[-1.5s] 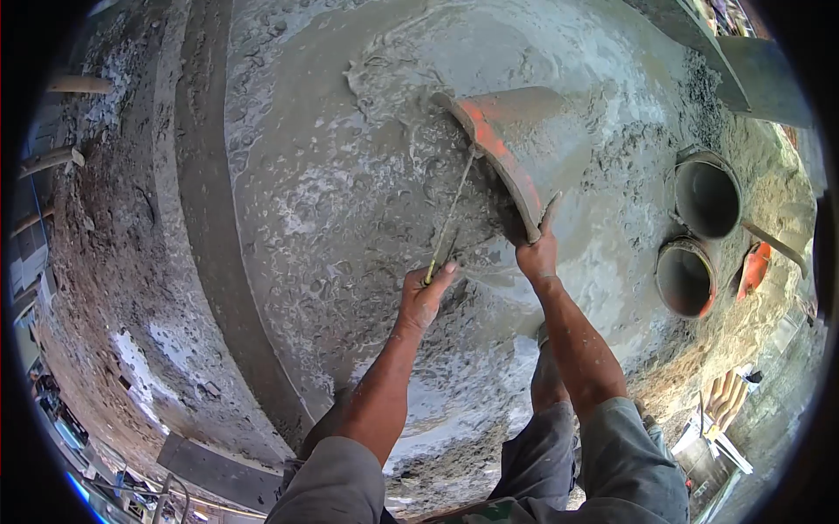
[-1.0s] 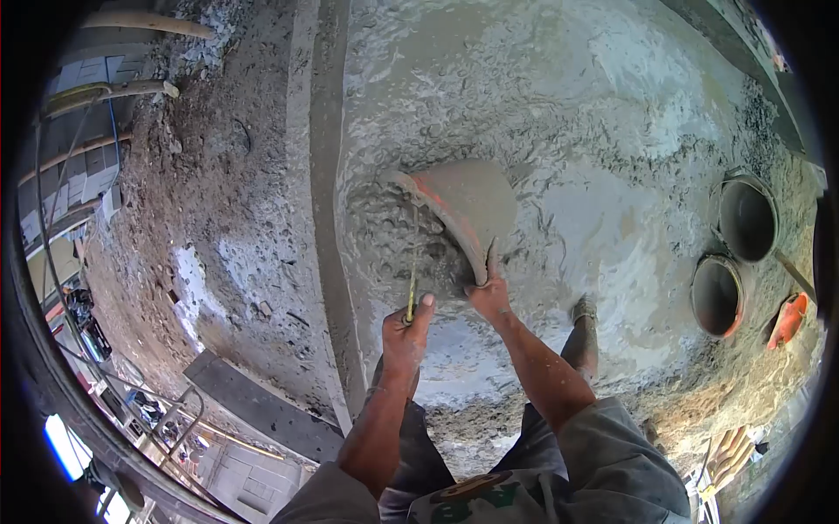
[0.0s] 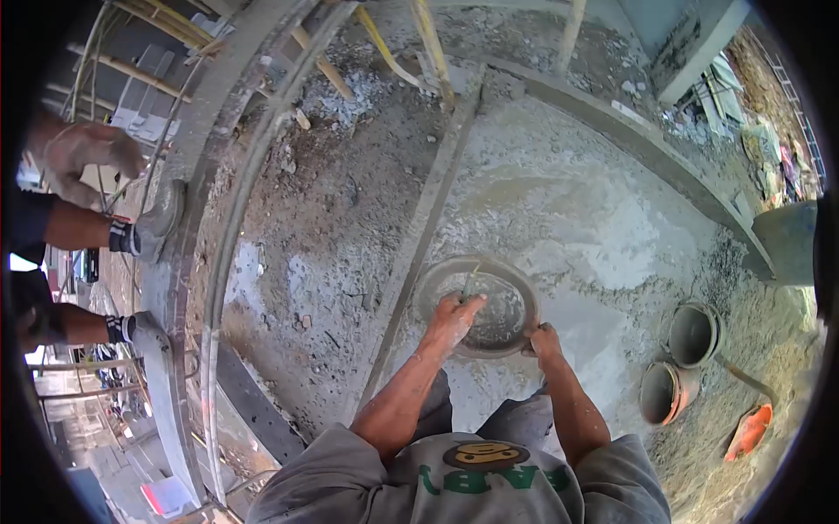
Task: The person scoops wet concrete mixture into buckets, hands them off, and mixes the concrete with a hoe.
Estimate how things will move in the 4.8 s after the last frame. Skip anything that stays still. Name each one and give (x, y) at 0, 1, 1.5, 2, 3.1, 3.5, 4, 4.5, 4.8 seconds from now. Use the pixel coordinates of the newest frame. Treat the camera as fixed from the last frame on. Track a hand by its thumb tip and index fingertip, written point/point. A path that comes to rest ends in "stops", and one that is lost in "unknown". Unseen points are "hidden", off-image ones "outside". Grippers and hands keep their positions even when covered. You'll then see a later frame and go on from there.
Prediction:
bright orange bucket with yellow handle: (661, 393) (661, 393) (661, 393) (661, 380) (524, 203) (481, 265) (478, 309) (492, 301) (465, 303)

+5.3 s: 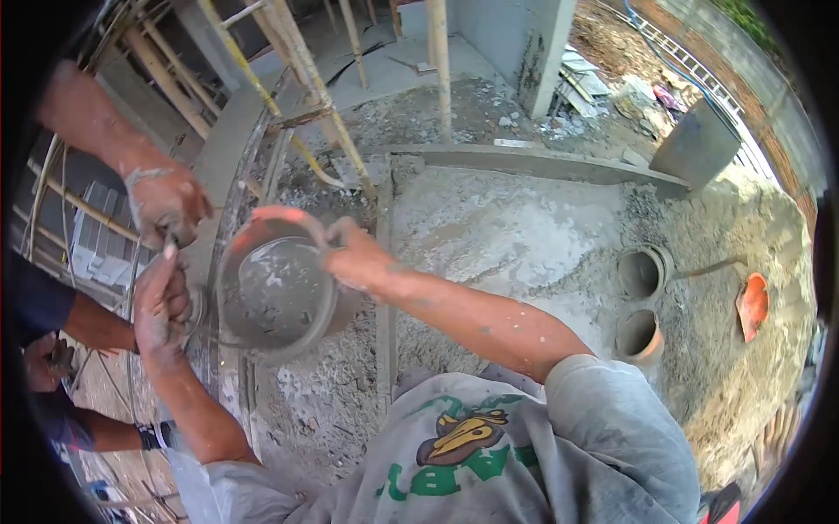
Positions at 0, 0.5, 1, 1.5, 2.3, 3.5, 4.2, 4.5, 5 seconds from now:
faded orange bucket with wire handle: (638, 335) (638, 335) (640, 333) (578, 330) (430, 302) (465, 339) (458, 344) (432, 345) (243, 352)

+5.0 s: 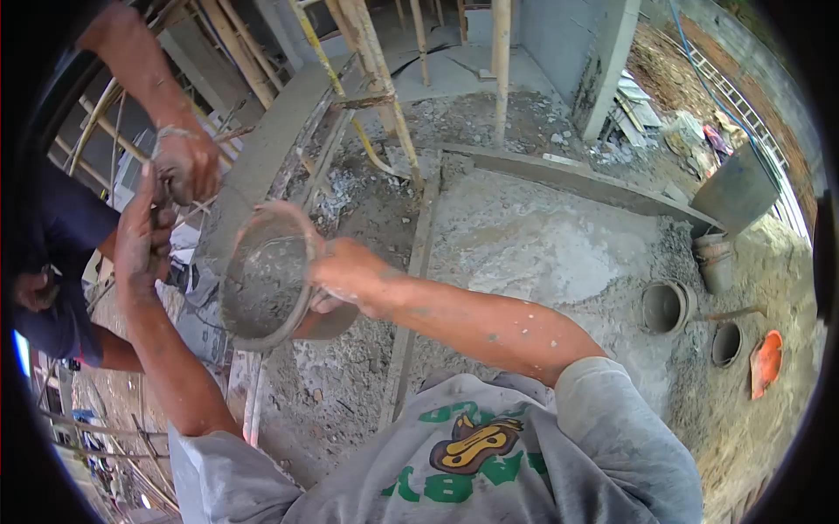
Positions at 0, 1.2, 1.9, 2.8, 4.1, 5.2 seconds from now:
grey cement-coated bucket: (662, 308) (662, 308) (687, 309) (595, 424) (565, 402) (497, 427)
left hand: (151, 168)/(162, 196) (631, 259)/(623, 260) (635, 255)/(631, 253) (601, 398)/(605, 399) (591, 402)/(589, 397) (646, 364)/(643, 359)
right hand: (302, 277)/(295, 272) (630, 329)/(635, 332) (670, 309)/(666, 312) (588, 409)/(581, 409) (523, 397)/(521, 393) (456, 411)/(457, 405)

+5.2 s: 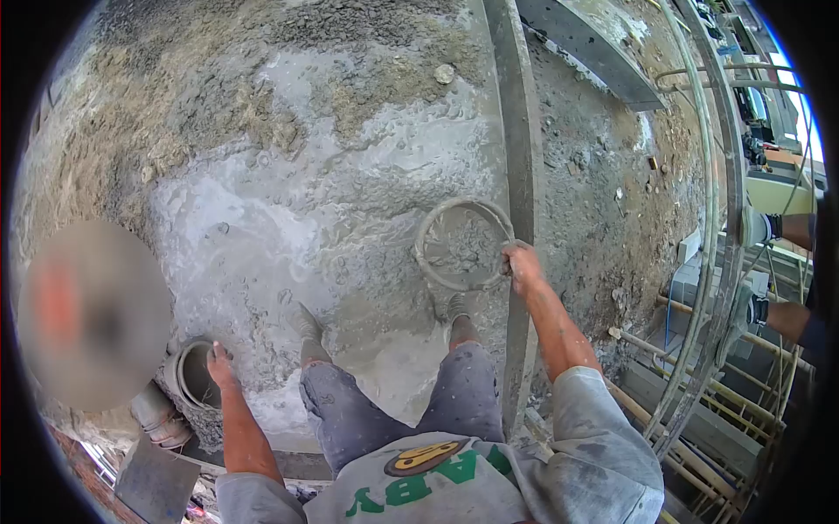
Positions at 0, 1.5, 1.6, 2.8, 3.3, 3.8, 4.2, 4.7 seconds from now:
grey bucket with orange patches: (201, 373) (201, 373) (201, 373) (244, 271) (268, 240) (361, 243) (428, 243) (445, 229)
left hand: (217, 341)/(222, 343) (259, 434)/(259, 442) (245, 428)/(244, 438) (200, 331)/(207, 331) (244, 245)/(241, 251) (354, 228)/(344, 233) (393, 217)/(384, 224) (287, 300)/(284, 304)
right hand: (508, 245)/(501, 247) (366, 132)/(375, 112) (285, 216)/(287, 197) (231, 292)/(237, 288) (329, 227)/(334, 234) (457, 238)/(458, 244) (496, 250)/(498, 258) (471, 236)/(474, 232)

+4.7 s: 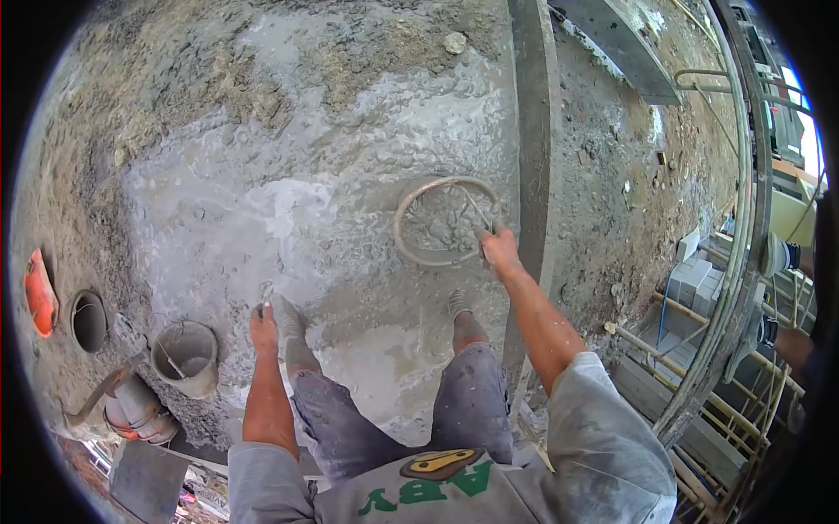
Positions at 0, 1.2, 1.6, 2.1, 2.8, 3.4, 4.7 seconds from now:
grey cement-coated bucket: (186, 358) (186, 358) (186, 358) (186, 358) (192, 315) (262, 220) (485, 249)
left hand: (265, 303)/(263, 305) (133, 309)/(144, 300) (214, 374)/(225, 376) (264, 447)/(276, 446) (163, 351)/(176, 337) (221, 230)/(231, 231) (337, 278)/(327, 276)

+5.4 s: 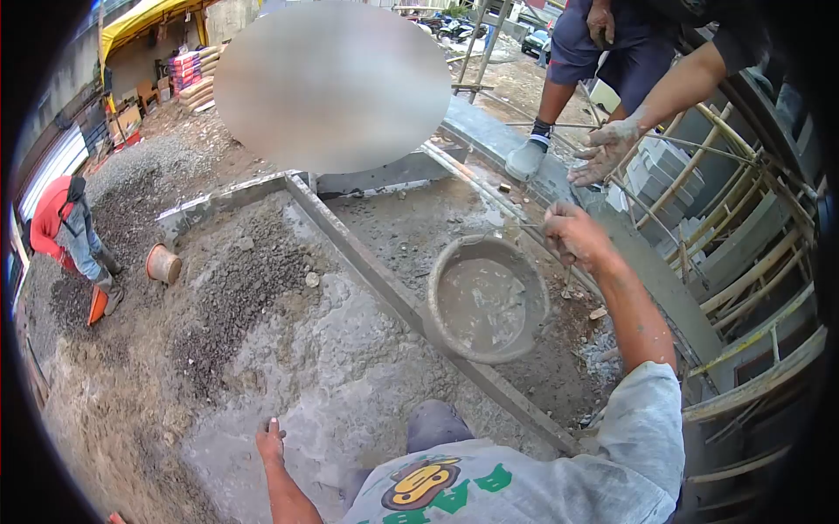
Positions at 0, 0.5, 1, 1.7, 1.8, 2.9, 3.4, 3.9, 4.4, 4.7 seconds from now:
grey cement-coated bucket: (486, 299) (595, 228) hidden hidden hidden hidden hidden hidden hidden hidden
grey bucket with faint orange band: outside outside outside outside outside (173, 513) outside hidden hidden hidden
left hand: (267, 420)/(271, 425) (260, 510)/(269, 512) outside outside outside outside outside unknown
right hand: (545, 228)/(548, 222) (642, 110)/(644, 115) (289, 234)/(288, 224) (171, 488)/(170, 480) (174, 490)/(173, 482) outside outside unknown

